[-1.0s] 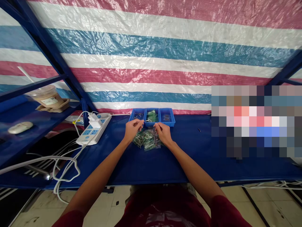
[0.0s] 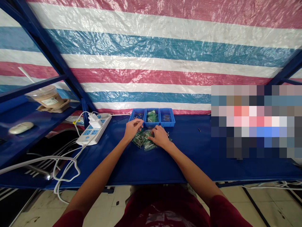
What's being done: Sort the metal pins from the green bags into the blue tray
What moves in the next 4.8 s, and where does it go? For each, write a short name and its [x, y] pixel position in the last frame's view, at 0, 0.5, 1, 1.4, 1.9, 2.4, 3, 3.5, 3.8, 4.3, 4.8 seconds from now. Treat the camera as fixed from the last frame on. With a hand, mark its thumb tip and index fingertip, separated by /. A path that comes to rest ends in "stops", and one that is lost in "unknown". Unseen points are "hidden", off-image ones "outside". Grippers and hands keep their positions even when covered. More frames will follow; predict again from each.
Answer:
small green plastic bag: hidden [150, 134] [150, 129] [151, 128] [150, 128] [151, 127] [149, 124] [149, 126] [151, 128] [148, 125] [148, 125]
left hand: [144, 122]/[144, 123] [146, 125]/[146, 126] [148, 126]/[148, 122] [149, 128]/[147, 132] [148, 126]/[144, 132] [149, 128]/[149, 129] [148, 125]/[147, 121] [146, 125]/[149, 125] [150, 129]/[149, 128] [148, 126]/[147, 123] [147, 126]/[145, 121]
right hand: [147, 137]/[152, 135] [149, 137]/[151, 136] [152, 128]/[152, 129] [154, 126]/[153, 122] [155, 127]/[150, 125] [153, 127]/[151, 125] [156, 126]/[152, 119] [153, 127]/[152, 127] [153, 128]/[153, 131] [151, 128]/[153, 133] [154, 125]/[151, 124]

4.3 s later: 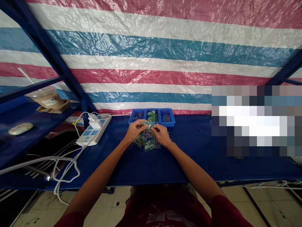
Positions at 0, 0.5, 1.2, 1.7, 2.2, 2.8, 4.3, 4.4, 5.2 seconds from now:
left hand: [148, 127]/[147, 123] [147, 126]/[145, 122] [149, 127]/[148, 129] [148, 127]/[145, 125] [147, 125]/[146, 121] [147, 126]/[146, 126] [148, 127]/[147, 126] [148, 127]/[146, 128] [137, 118]/[140, 124]
right hand: [151, 128]/[153, 133] [154, 125]/[151, 124] [153, 127]/[151, 125] [151, 128]/[151, 131] [152, 128]/[149, 127] [151, 128]/[152, 131] [154, 126]/[154, 127] [153, 126]/[153, 126] [156, 122]/[155, 120]

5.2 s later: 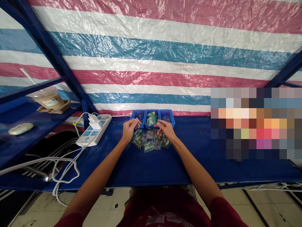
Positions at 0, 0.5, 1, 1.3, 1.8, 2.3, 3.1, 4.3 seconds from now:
left hand: [138, 119]/[141, 124] [149, 132]/[150, 130] [148, 150]/[147, 131] [149, 146]/[147, 130] [152, 142]/[149, 130] [152, 139]/[149, 131] [151, 137]/[149, 128] [151, 128]/[150, 127]
right hand: [157, 123]/[155, 122] [158, 130]/[158, 128] [154, 150]/[155, 131] [151, 145]/[154, 129] [151, 139]/[154, 128] [151, 138]/[155, 126] [156, 134]/[156, 127] [153, 124]/[152, 125]

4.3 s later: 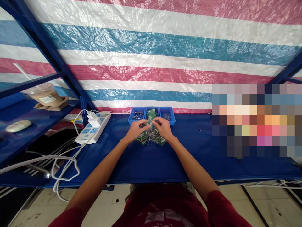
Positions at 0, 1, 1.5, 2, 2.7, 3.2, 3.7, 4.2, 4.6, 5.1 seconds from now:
small green plastic bag: [151, 124] [151, 127] [150, 127] [148, 125] [150, 127] [150, 126] [149, 122] [149, 126] [150, 125] [150, 143]
left hand: [151, 125]/[150, 124] [150, 126]/[145, 131] [148, 124]/[144, 129] [147, 125]/[150, 126] [149, 125]/[146, 132] [148, 126]/[147, 125] [144, 121]/[147, 121] [148, 124]/[147, 119] [148, 126]/[146, 127] [139, 118]/[141, 121]
right hand: [153, 121]/[152, 123] [152, 126]/[154, 130] [156, 124]/[151, 120] [152, 126]/[151, 126] [154, 127]/[149, 125] [155, 123]/[153, 129] [154, 125]/[152, 125] [153, 126]/[150, 124] [153, 124]/[152, 124] [150, 138]/[152, 139]

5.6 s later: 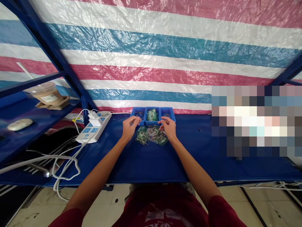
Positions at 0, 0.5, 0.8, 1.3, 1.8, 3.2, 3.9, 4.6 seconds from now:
thin metal pin: hidden hidden [156, 130] [152, 126] stops
left hand: [139, 118]/[141, 121] [147, 125]/[147, 126] [147, 125]/[147, 126] [150, 126]/[150, 126] [150, 124]/[149, 127] [149, 125]/[149, 126] [149, 125]/[148, 124] [145, 121]/[146, 121]
right hand: [162, 120]/[160, 118] [156, 132]/[158, 134] [156, 131]/[158, 132] [155, 124]/[156, 124] [154, 123]/[155, 125] stops

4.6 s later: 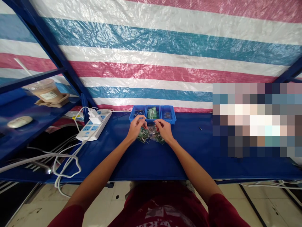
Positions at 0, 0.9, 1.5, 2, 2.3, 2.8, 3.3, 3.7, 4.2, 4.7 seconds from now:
left hand: [145, 119]/[146, 119] [149, 123]/[150, 122] [149, 122]/[149, 121] [148, 121]/[149, 120] [147, 121]/[151, 119] [149, 122]/[150, 119] [143, 118]/[143, 120] [143, 118]/[142, 112] [143, 120]/[145, 119] [146, 122]/[148, 121]
right hand: [156, 121]/[153, 123] [151, 126]/[151, 127] [154, 123]/[153, 126] [157, 121]/[154, 123] [157, 121]/[153, 123] [151, 126]/[151, 127] [156, 122]/[154, 121] [153, 128]/[153, 130] [153, 134]/[153, 135] [156, 122]/[156, 123]

